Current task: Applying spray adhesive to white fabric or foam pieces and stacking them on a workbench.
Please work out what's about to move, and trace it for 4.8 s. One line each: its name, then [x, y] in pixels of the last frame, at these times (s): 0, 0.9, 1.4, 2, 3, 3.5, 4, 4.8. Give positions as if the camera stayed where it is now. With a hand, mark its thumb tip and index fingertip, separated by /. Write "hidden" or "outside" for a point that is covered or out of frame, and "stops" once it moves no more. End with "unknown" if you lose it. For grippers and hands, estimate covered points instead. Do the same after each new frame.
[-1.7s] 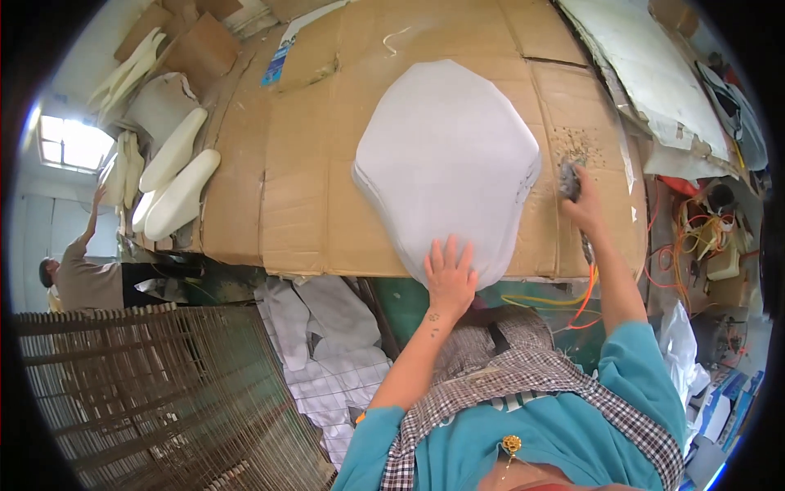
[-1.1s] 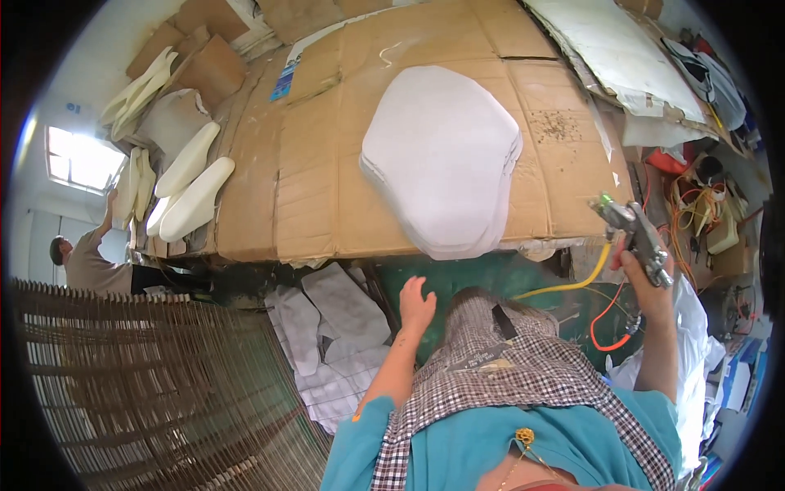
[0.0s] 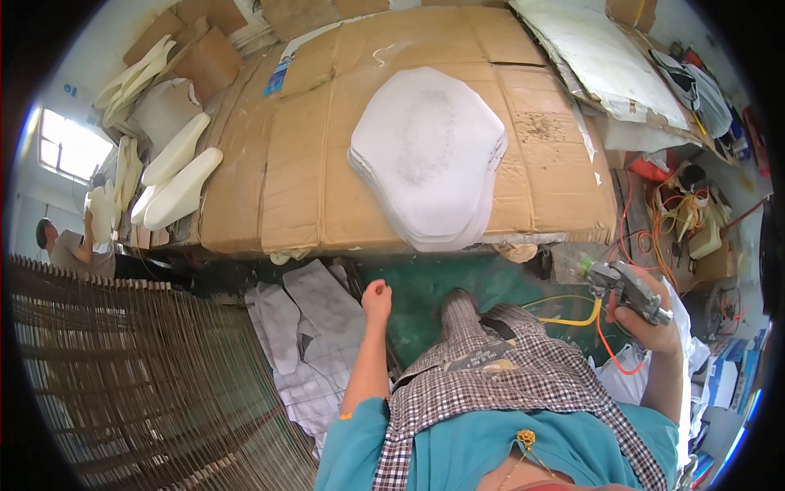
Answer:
metal spray gun: [629, 290] [632, 222] [633, 217] [606, 223] [625, 260] [656, 261] [614, 244] [629, 257]
white fabric piece: [428, 150] [427, 150] [427, 148] [416, 154] [263, 328] [289, 312] [289, 317] [297, 292]
left hand: [388, 288]/[384, 282] [406, 217]/[399, 217] [411, 212]/[413, 217] [379, 228]/[385, 227] [236, 339]/[242, 313] [215, 319]/[225, 294] [235, 315]/[225, 294] [232, 295]/[235, 276]
right hand: [617, 315]/[615, 268] [627, 247]/[624, 209] [624, 239]/[625, 210] [601, 239]/[595, 213] [614, 290]/[612, 248] [644, 281]/[647, 250] [602, 268]/[601, 232] [622, 274]/[616, 258]

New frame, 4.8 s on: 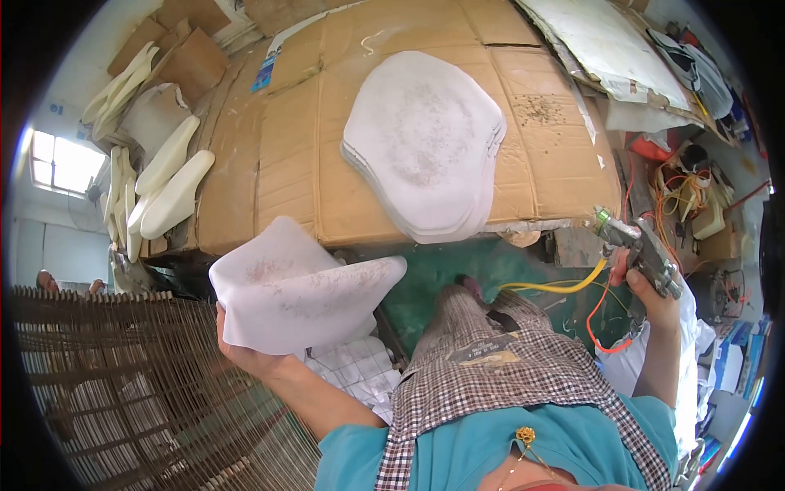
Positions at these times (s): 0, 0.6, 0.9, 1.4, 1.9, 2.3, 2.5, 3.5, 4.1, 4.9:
metal spray gun: [639, 248] [606, 152] [516, 138] stops
white fabric piece: [298, 292] [304, 310] [314, 335] [373, 385] [387, 413] [354, 459] stops
white fabric piece: [424, 140] [424, 140] [424, 140] [424, 140] [424, 140] [424, 140] [424, 140] [417, 149] [411, 186] [390, 423]
left hand: [230, 305]/[231, 285] [227, 317]/[232, 296] [230, 370]/[224, 353] [312, 486]/[301, 473] [371, 488]/[362, 483] outside [388, 476]/[392, 472] [418, 247]/[414, 239] [393, 277]/[384, 268] [416, 465]/[409, 466]
right hand: [634, 269]/[627, 252] [592, 166]/[595, 157] [476, 171]/[466, 151] [382, 304]/[375, 309] [343, 375]/[343, 373] [369, 429]/[368, 422] [372, 386]/[369, 379] [425, 194]/[427, 193] [460, 112]/[462, 108] [355, 395]/[354, 393]

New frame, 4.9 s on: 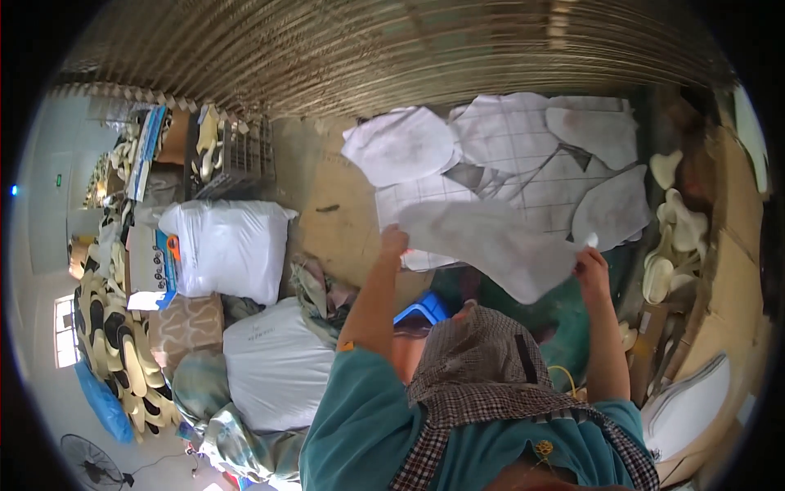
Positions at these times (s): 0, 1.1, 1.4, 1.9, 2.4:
white fabric piece: [491, 243] [428, 216] stops
left hand: [401, 237]/[399, 225] [496, 295]/[496, 291] [474, 276]/[472, 266] [484, 289]/[486, 282] [583, 295]/[582, 281]
right hand: [578, 254]/[581, 254] [564, 355]/[562, 356] [587, 345]/[586, 341] [660, 432]/[663, 431] [635, 455]/[648, 457]

